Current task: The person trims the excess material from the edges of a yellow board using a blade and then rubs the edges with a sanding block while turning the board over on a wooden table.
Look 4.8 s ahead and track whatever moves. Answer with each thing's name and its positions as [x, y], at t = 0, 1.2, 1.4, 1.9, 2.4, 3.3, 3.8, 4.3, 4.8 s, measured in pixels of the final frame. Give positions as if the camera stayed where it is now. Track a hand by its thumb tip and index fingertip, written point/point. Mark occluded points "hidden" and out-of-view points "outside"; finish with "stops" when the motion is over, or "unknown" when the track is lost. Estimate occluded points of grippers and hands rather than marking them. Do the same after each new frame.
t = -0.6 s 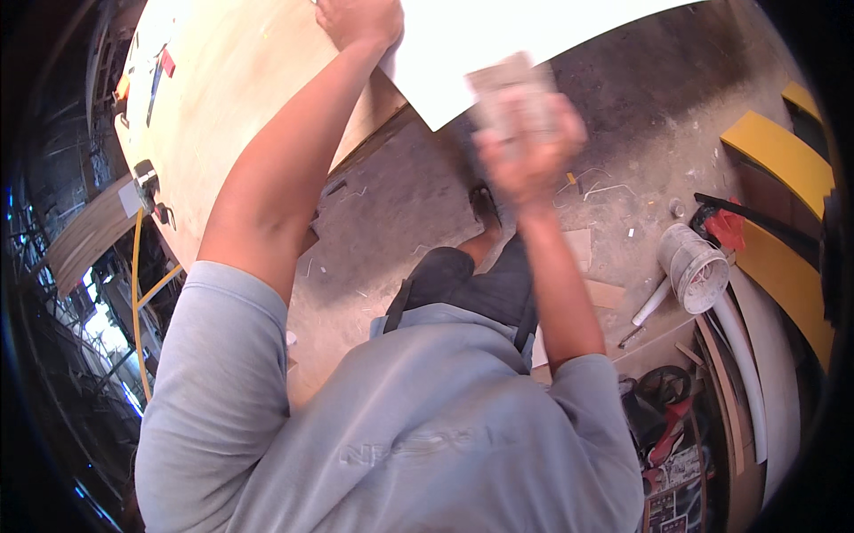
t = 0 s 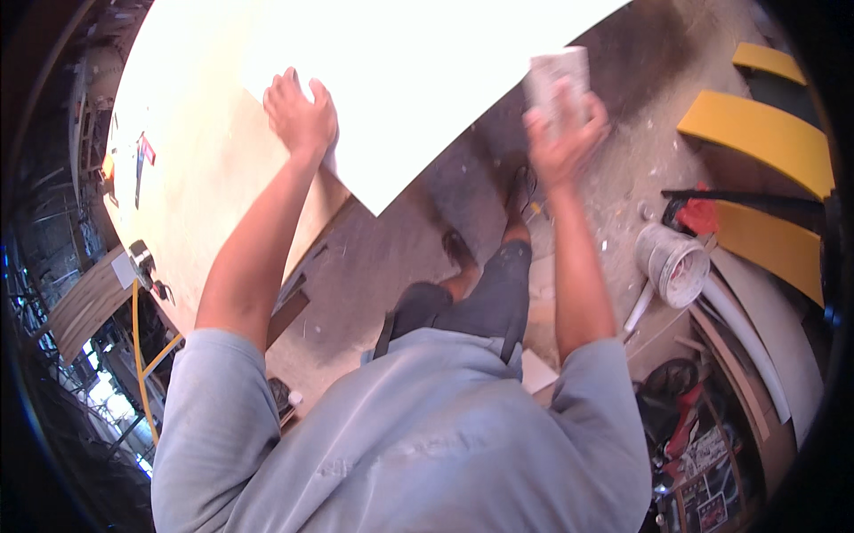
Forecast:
curved board with one white and one yellow face: [407, 60] [434, 34] [438, 34] [435, 38] [434, 38] [432, 63] [414, 65] [427, 30] [443, 29]
rectangular sanding block: [559, 91] outside outside outside [616, 11] [472, 145] [386, 214] [517, 82] hidden
left hand: [316, 82]/[290, 70] [302, 101]/[280, 84] [302, 99]/[281, 82] [301, 101]/[280, 83] [304, 97]/[282, 81] [336, 76]/[299, 65] [328, 81]/[292, 69] [327, 88]/[294, 75] [434, 137]/[409, 151]
right hand: [517, 124]/[540, 90] [630, 25]/[644, 2] [617, 28]/outside [600, 33]/[617, 4] [569, 57]/[591, 29] [445, 168]/[469, 135] [402, 223]/[401, 194] [495, 129]/[507, 83] outside

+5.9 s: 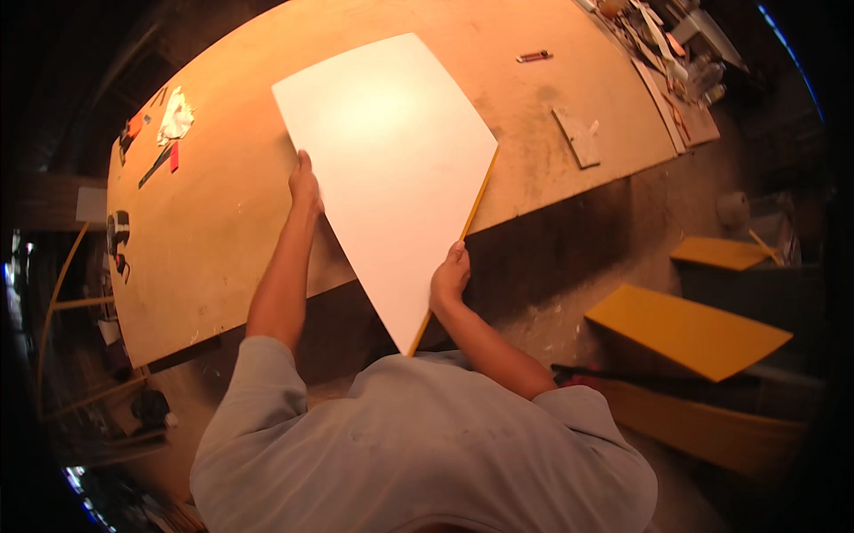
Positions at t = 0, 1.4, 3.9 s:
curved board with one white and one yellow face: [391, 167] [418, 188] [215, 153]
left hand: [303, 151]/[316, 154] [447, 304]/[434, 270] [213, 205]/[235, 188]
right hand: [460, 241]/[448, 247] [514, 271]/[510, 273] [206, 188]/[204, 135]

